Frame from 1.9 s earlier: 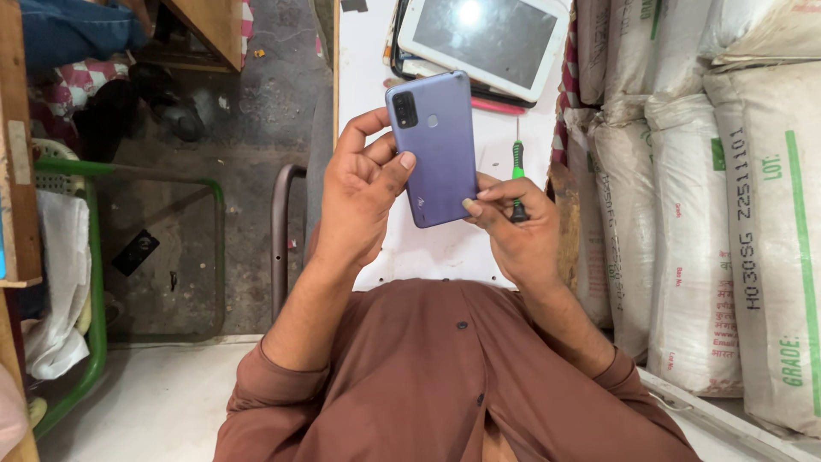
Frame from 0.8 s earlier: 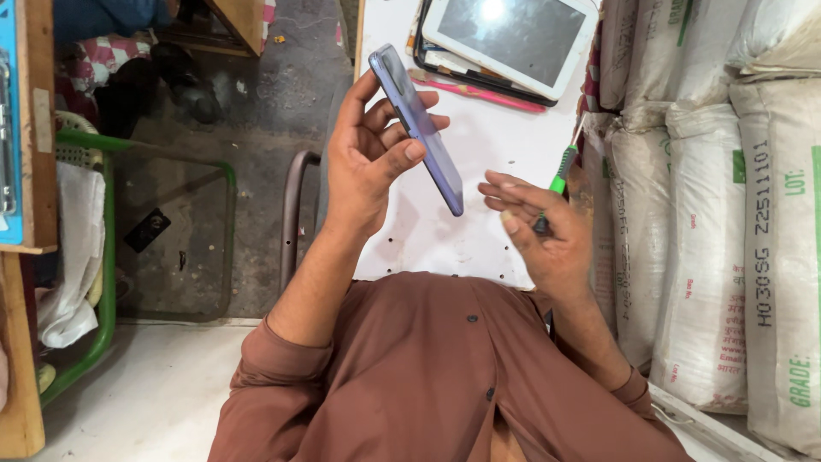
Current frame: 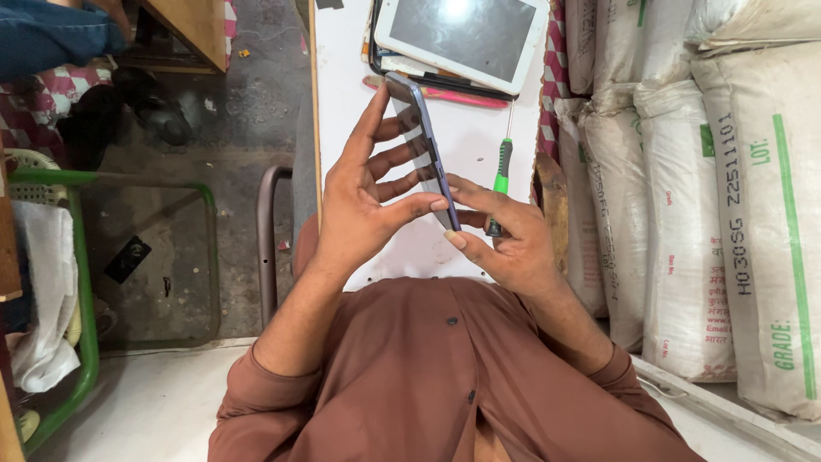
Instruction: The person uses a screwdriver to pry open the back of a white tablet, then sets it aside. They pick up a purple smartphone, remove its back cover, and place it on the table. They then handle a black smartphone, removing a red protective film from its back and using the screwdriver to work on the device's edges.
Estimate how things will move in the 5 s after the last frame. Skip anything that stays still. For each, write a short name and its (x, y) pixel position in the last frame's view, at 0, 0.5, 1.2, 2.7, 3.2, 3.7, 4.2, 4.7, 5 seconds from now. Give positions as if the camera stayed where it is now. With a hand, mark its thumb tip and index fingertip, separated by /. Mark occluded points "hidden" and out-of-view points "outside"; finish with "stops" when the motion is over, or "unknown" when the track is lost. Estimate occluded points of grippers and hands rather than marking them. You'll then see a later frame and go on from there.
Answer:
purple phone back cover: (428, 150) (423, 145) (426, 144) (424, 142) (424, 145) (414, 139) (417, 139) (419, 143) (425, 144)
green and black screwdriver: (502, 180) (496, 179) (501, 179) (503, 185) (504, 181) (511, 181) (518, 189) (521, 182) (513, 165)
left hand: (445, 203)/(378, 89) (432, 182)/(378, 90) (438, 176)/(384, 92) (454, 196)/(365, 98) (456, 204)/(367, 87) (445, 193)/(368, 81) (447, 191)/(367, 81) (450, 201)/(363, 83) (459, 207)/(370, 86)
right hand: (453, 236)/(454, 192) (468, 228)/(453, 190) (465, 229)/(456, 186) (465, 226)/(464, 181) (464, 221)/(463, 177) (467, 220)/(466, 182) (461, 216)/(462, 188) (468, 217)/(468, 185) (468, 212)/(465, 169)

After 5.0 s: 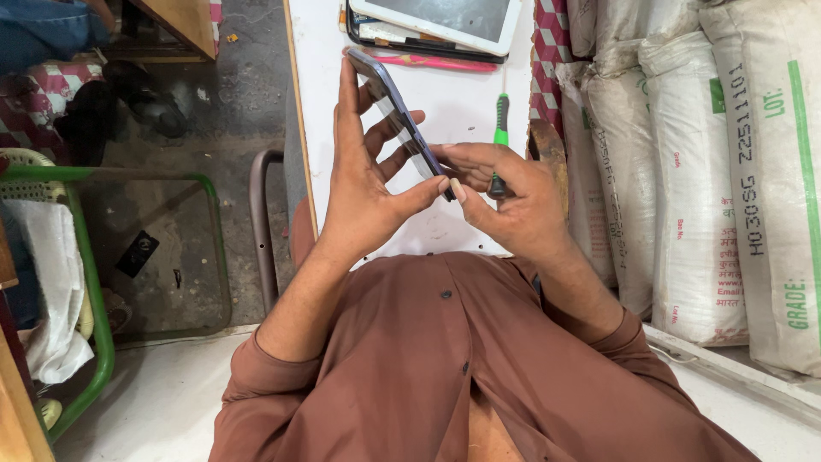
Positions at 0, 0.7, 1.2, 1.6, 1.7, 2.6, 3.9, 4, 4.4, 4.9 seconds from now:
smartphone body: (399, 123) (402, 126) (402, 133) (402, 134) (402, 134) (425, 156) (438, 170) (437, 164) (436, 168) (429, 168)
purple phone back cover: (407, 121) (416, 124) (417, 130) (415, 133) (414, 132) (443, 152) (448, 159) (444, 151) stops
green and black screwdriver: (500, 136) (496, 140) (489, 143) (487, 143) (486, 143) (509, 122) (509, 135) (506, 136) (528, 126) (520, 129)
left hand: (447, 184)/(344, 63) (445, 184)/(346, 69) (455, 200)/(350, 82) (440, 196)/(352, 84) (438, 193)/(354, 83) (447, 215)/(383, 102) (437, 209)/(404, 112) (437, 207)/(394, 110) (424, 200)/(408, 116) (393, 178)/(437, 125)
right hand: (457, 189)/(450, 144) (451, 190)/(446, 149) (450, 186)/(445, 147) (443, 191)/(440, 151) (441, 192)/(438, 152) (456, 165)/(459, 121) (476, 200)/(460, 140) (475, 205)/(462, 139) (472, 179)/(470, 137) (480, 181)/(473, 149)

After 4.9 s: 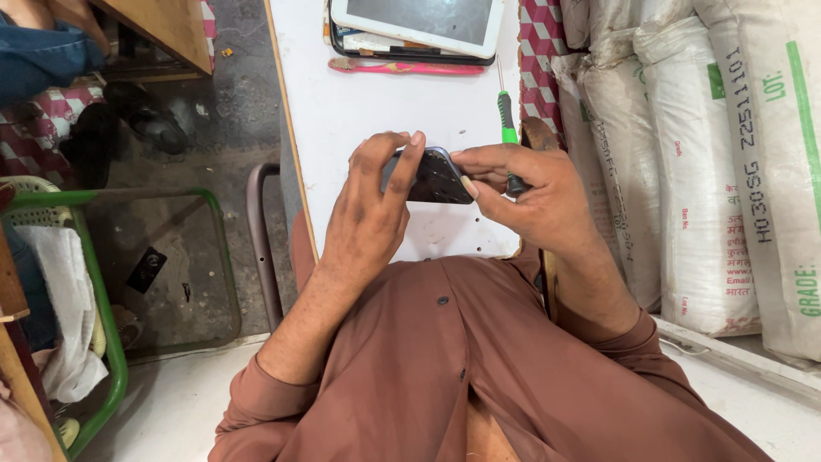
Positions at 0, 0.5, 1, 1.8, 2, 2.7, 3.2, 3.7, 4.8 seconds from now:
purple phone back cover: (434, 159) (426, 160) (418, 159) (414, 160) (412, 160) (410, 157) (416, 158) (416, 167) (431, 163)
green and black screwdriver: (508, 132) (508, 132) (509, 133) (508, 135) (510, 136) (509, 137) (514, 154) (510, 165) (524, 154)
left hand: (386, 188)/(421, 135) (395, 190)/(428, 138) (402, 190)/(437, 144) (403, 192)/(447, 151) (401, 194)/(449, 154) (410, 194)/(450, 163) (390, 175)/(405, 140) (384, 175)/(411, 144) (447, 185)/(475, 153)
right hand: (471, 186)/(461, 155) (476, 185)/(466, 150) (476, 185)/(463, 148) (477, 185)/(462, 154) (479, 186)/(465, 161) (477, 184)/(463, 160) (472, 199)/(464, 173) (472, 206)/(462, 180) (491, 174)/(483, 158)

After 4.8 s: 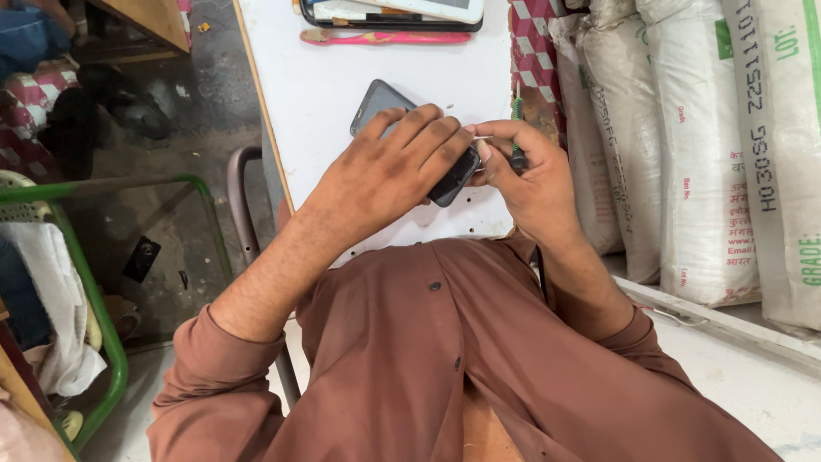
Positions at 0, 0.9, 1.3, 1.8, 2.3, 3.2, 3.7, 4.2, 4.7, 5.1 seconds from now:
smartphone body: (414, 142) (413, 143) (412, 139) (432, 174) (422, 178) (363, 149) (372, 167) (373, 174) stops
purple phone back cover: (418, 137) (417, 129) (417, 125) (455, 170) (429, 178) (489, 125) (457, 107) (413, 93) (399, 81) (394, 75)
red phone battery: hidden hidden hidden hidden hidden (376, 158) (380, 178) (381, 185) stops
green and black screwdriver: (517, 126) (520, 116) (521, 113) (520, 112) (486, 118) (594, 79) (582, 117) (521, 97) (512, 59) (489, 69)
left hand: (435, 161)/(464, 125) (430, 164)/(454, 126) (429, 162)/(453, 129) (440, 211)/(435, 130) (444, 222)/(416, 125) (313, 153)/(342, 101) (333, 153)/(361, 142) (356, 153)/(355, 146) (374, 173)/(328, 117) (363, 170)/(330, 132)
right hand: (482, 148)/(474, 131) (473, 157)/(470, 126) (477, 160)/(473, 119) (451, 207)/(452, 131) (429, 233)/(422, 137) (524, 153)/(558, 64) (467, 168)/(516, 98) (446, 158)/(472, 87) (442, 121)/(453, 55) (427, 105)/(434, 73)

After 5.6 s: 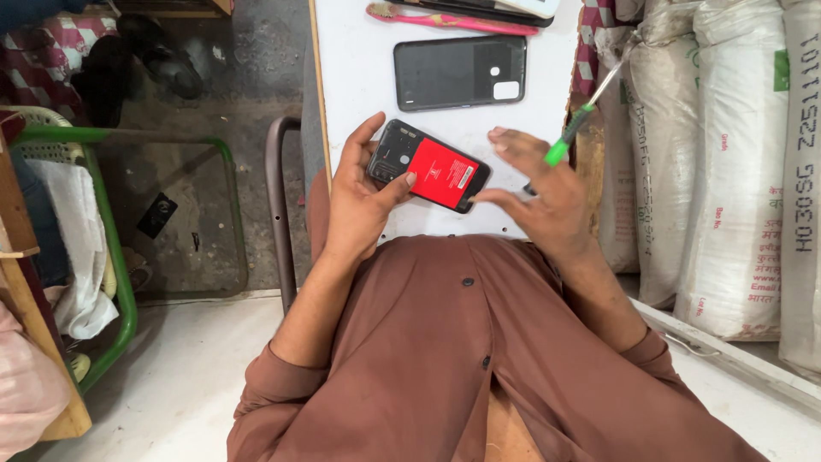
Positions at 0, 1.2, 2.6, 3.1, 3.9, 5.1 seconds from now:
smartphone body: (428, 166) (420, 137) (416, 148) (413, 157) (420, 169) (432, 175)
red phone battery: (441, 173) (428, 149) (426, 158) (420, 167) (430, 179) (435, 187)
green and black screwdriver: (562, 145) (553, 192) (516, 194) (513, 210) (583, 199) (498, 230)
left hand: (412, 178)/(382, 119) (391, 113)/(387, 99) (392, 134)/(374, 88) (384, 149)/(369, 102) (385, 160)/(365, 150) (421, 119)/(448, 95)
right hand: (474, 198)/(497, 146) (577, 208)/(551, 174) (496, 200)/(504, 182) (493, 210)/(500, 198) (613, 195)/(583, 194) (453, 237)/(447, 203)

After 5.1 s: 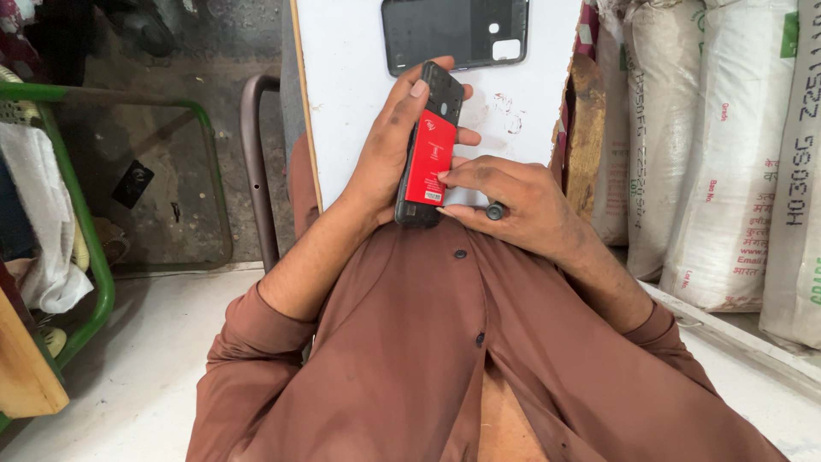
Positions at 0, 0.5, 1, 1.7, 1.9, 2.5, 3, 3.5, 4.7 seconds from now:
smartphone body: (428, 145) (424, 137) (415, 141) (408, 135) (409, 136) (413, 146) (412, 141) (361, 147) (370, 127)
red phone battery: (431, 158) (426, 154) (418, 155) (418, 146) (420, 143) (423, 150) (464, 149) (503, 136) (500, 111)
green and black screwdriver: (496, 205) (494, 209) (479, 222) (492, 222) (500, 222) (512, 200) (557, 203) (565, 197) (571, 185)
left hand: (417, 81)/(447, 57) (401, 80)/(432, 47) (389, 84)/(419, 49) (404, 90)/(397, 38) (411, 97)/(390, 42) (411, 103)/(395, 59) (361, 87)/(399, 43) (300, 106)/(337, 53) (319, 99)/(335, 42)
right hand: (449, 213)/(443, 176) (446, 206)/(450, 188) (440, 207)/(446, 201) (454, 196)/(463, 191) (458, 188)/(469, 185) (454, 201)/(464, 161) (518, 163)/(524, 156) (517, 168)/(530, 161) (534, 157)/(538, 148)

